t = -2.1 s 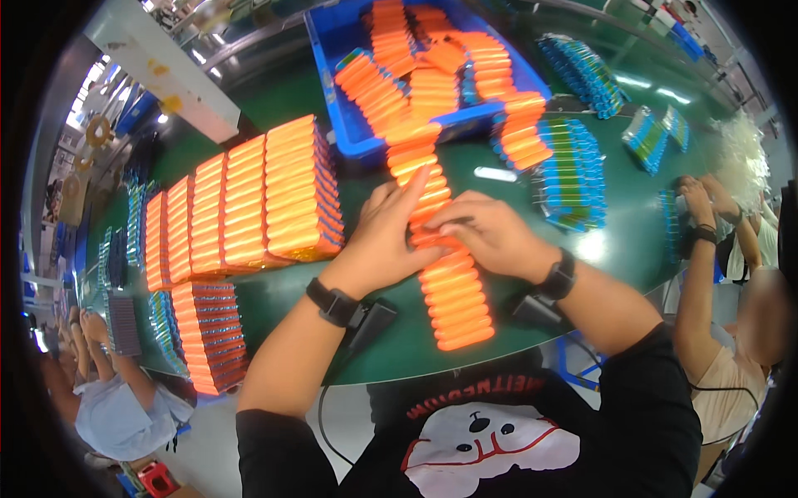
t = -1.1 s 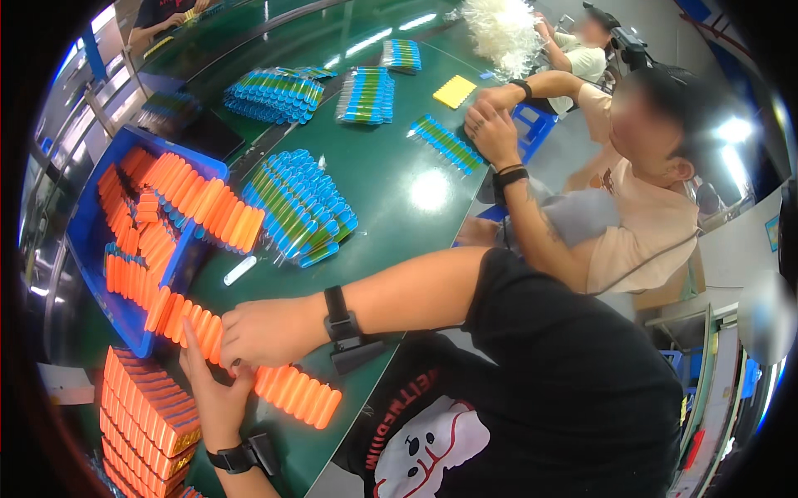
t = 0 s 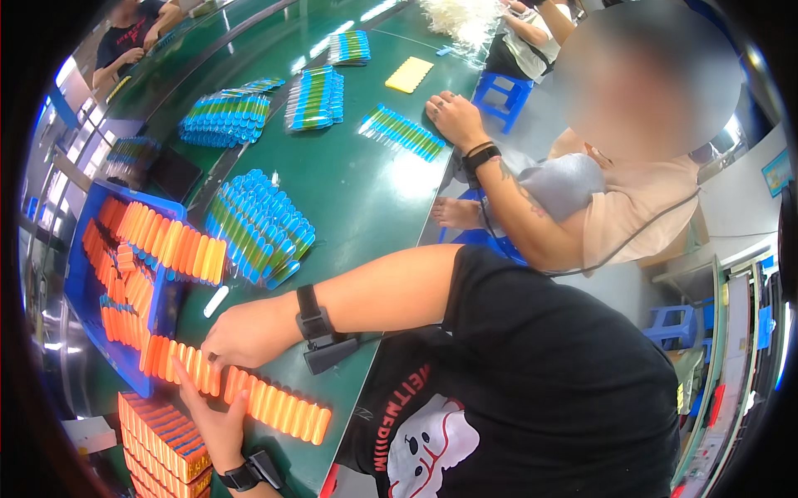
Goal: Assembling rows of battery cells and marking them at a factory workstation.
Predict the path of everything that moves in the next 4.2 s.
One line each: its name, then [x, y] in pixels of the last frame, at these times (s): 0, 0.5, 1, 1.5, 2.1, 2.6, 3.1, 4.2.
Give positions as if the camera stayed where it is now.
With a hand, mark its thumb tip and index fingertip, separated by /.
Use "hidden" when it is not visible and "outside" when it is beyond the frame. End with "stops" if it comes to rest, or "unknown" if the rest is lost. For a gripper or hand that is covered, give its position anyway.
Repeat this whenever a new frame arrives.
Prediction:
small black snips: [213, 357] [214, 358] [220, 356] [225, 353] [241, 375] [322, 412] [322, 402] [239, 353]
long orange cell strip: [178, 362] [180, 366] [178, 375] [181, 377] [178, 372] [200, 387] [206, 370] [187, 357]
left hand: [237, 400]/[174, 358] [235, 399]/[176, 358] [208, 391]/[171, 366] [211, 393]/[169, 370] [262, 416]/[202, 377] [239, 401]/[179, 364] [253, 387]/[185, 352] [256, 379]/[186, 350]
right hand: [226, 365]/[224, 362] [227, 367]/[228, 360] [229, 370]/[228, 363] [232, 364]/[230, 359] [243, 391]/[254, 395] [329, 424]/[342, 425] [321, 412]/[339, 405] [242, 362]/[233, 364]

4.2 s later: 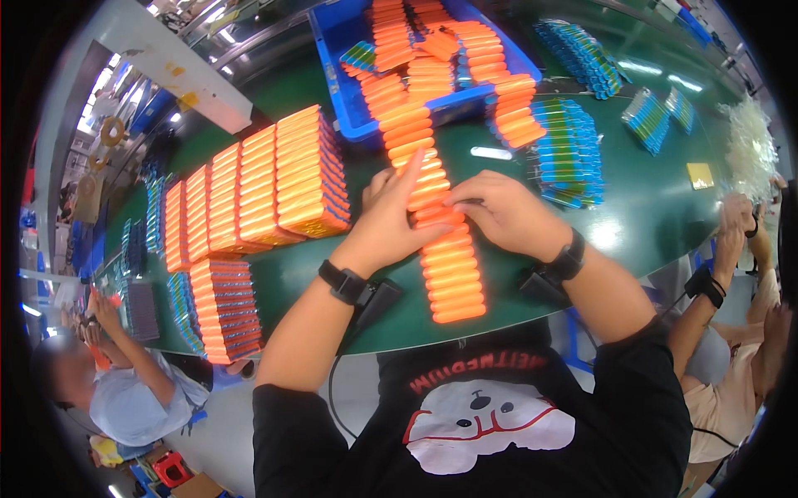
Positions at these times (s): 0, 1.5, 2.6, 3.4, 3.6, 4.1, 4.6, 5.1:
small black snips: [469, 202] [488, 283] [481, 195] [459, 203] [461, 199] [473, 199] [482, 197] [500, 170]
long orange cell strip: [415, 156] [423, 169] [423, 151] [426, 149] [427, 146] [425, 151] [428, 151] [403, 150]
left hand: [448, 230]/[419, 151] [446, 237]/[433, 162] [454, 245]/[423, 153] [453, 239]/[419, 150] [454, 238]/[418, 151] [454, 241]/[420, 153] [454, 244]/[422, 154] [441, 235]/[400, 147]
right hand: [463, 209]/[453, 202] [481, 299]/[481, 309] [471, 203]/[462, 195] [451, 206]/[441, 200] [454, 204]/[444, 198] [470, 200]/[462, 196] [476, 198]/[470, 194] [486, 179]/[479, 179]

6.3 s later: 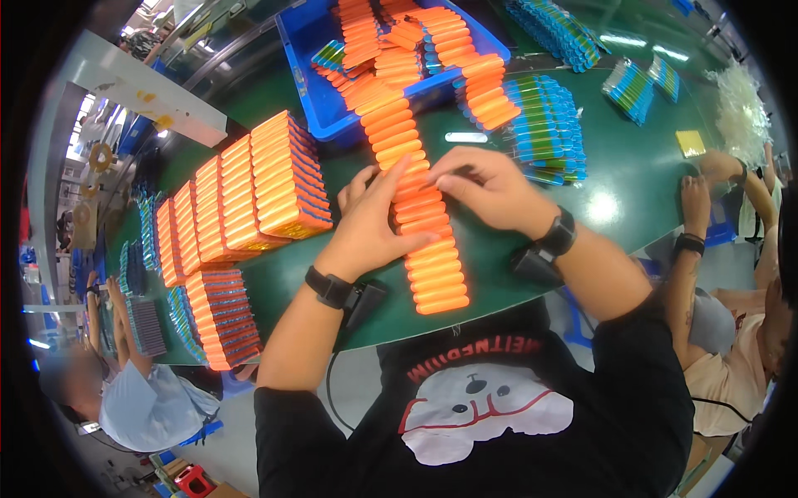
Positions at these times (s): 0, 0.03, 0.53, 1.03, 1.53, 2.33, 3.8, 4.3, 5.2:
small black snips: [459, 174] [454, 180] [460, 159] [469, 265] [432, 183] [464, 250] [427, 186] [454, 155] [437, 180]
stack of short orange cell rows: [433, 259] [432, 258] [426, 244] [435, 255] [431, 248] stops
long orange cell strip: [395, 139] [394, 139] [378, 138] [394, 163] [382, 141] [395, 158] [382, 133] [389, 141] [380, 134]
left hand: [428, 237]/[399, 158] [429, 239]/[400, 158] [426, 230]/[382, 144] [417, 215]/[389, 141] [420, 222]/[387, 148] [415, 211]/[391, 141] [419, 238]/[390, 151] [429, 251]/[401, 153] [425, 220]/[402, 152]
right hand: [443, 180]/[430, 180] [439, 188]/[427, 186] [442, 175]/[438, 169] [460, 279]/[467, 288] [424, 194]/[410, 189] [456, 263]/[460, 275] [418, 194]/[410, 184] [438, 171]/[432, 174] [422, 189]/[411, 185]

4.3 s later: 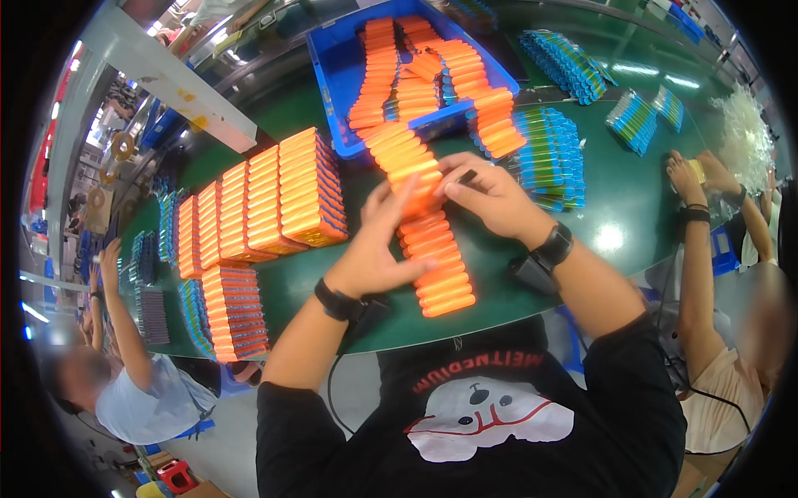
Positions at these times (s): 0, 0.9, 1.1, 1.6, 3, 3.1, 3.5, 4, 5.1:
small black snips: [463, 181] [446, 202] [427, 210] [459, 184] [364, 280] [357, 285] [417, 274] [485, 245] [498, 255]
stack of short orange cell rows: [436, 264] [437, 265] [438, 263] [434, 257] [327, 297] [317, 304] [290, 298] [286, 291] [286, 291]
long orange cell strip: [405, 164] [397, 158] [396, 156] [395, 159] [379, 156] stops
left hand: [434, 267]/[415, 176] [433, 239]/[416, 176] [431, 237]/[413, 174] [433, 232]/[408, 165] [355, 326]/[310, 297] [341, 326]/[301, 301] [315, 326]/[277, 303] [320, 325]/[283, 303] [530, 168]/[550, 136]
right hand: [447, 194]/[442, 197] [432, 210]/[422, 206] [423, 218]/[414, 208] [444, 192]/[441, 189] [360, 275]/[350, 281] [352, 279]/[341, 283] [408, 269]/[399, 273] [476, 248]/[472, 227] [492, 272]/[492, 254]

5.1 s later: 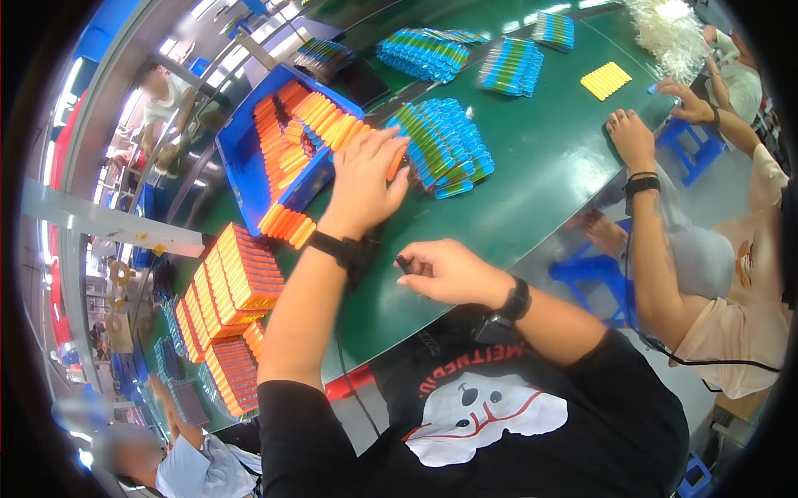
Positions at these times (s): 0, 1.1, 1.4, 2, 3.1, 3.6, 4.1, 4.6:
small black snips: [404, 265] [416, 183] [418, 178] [380, 246] [411, 223] [411, 222] [383, 245] [382, 244]
long orange cell strip: [364, 142] [350, 143] [299, 124] [309, 126] [315, 117] [317, 116] [310, 125] [310, 119]
left hand: [405, 174]/[407, 138] [372, 151]/[378, 132] [254, 108]/[238, 103] [337, 151]/[328, 138] [356, 122]/[354, 120] [367, 121]/[359, 119] [347, 130]/[344, 112] [331, 128]/[321, 113]
right hand: [402, 283]/[399, 267] [407, 198]/[421, 192] [408, 192]/[423, 187] [385, 262]/[383, 244] [412, 232]/[406, 220] [411, 230]/[405, 219] [392, 252]/[388, 235] [391, 255]/[387, 239]

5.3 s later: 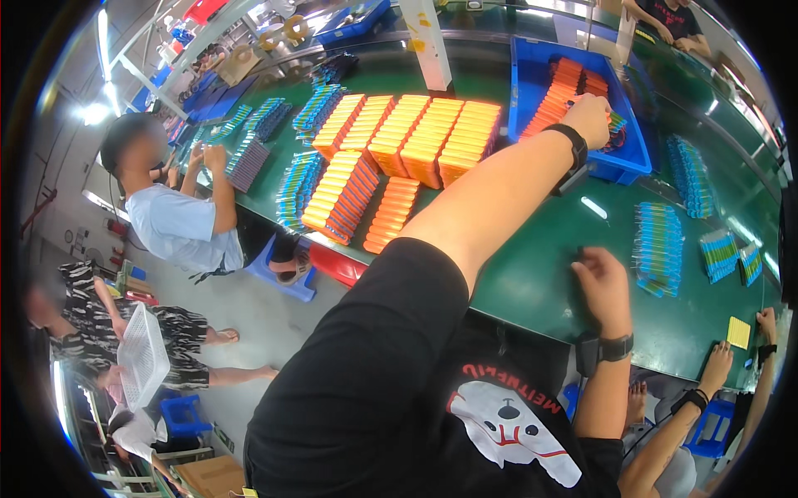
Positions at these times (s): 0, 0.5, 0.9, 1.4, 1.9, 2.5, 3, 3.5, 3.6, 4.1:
small black snips: [581, 255] [581, 255] [580, 253] [576, 254] [578, 256] [580, 256] [579, 258] [582, 273] stops
long orange cell strip: [598, 115] [579, 103] [606, 114] [605, 114] [605, 121] [605, 129] [604, 119] [600, 124] [600, 124] [609, 128]
left hand: [604, 129]/[607, 114] [623, 129]/[631, 103] [620, 119]/[620, 102] [610, 121]/[617, 99] [607, 112]/[605, 106] [603, 107]/[606, 113] [598, 103]/[608, 95] [598, 103]/[601, 93] [598, 102]/[600, 93] [607, 113]/[606, 98]
right hand: [576, 266]/[583, 253] [577, 265]/[583, 253] [577, 266]/[583, 254] [569, 268]/[576, 253] [567, 267]/[573, 253] [567, 266]/[573, 252] [565, 269]/[571, 256] [575, 259]/[581, 246] [590, 238]/[596, 225] [594, 227]/[590, 221]

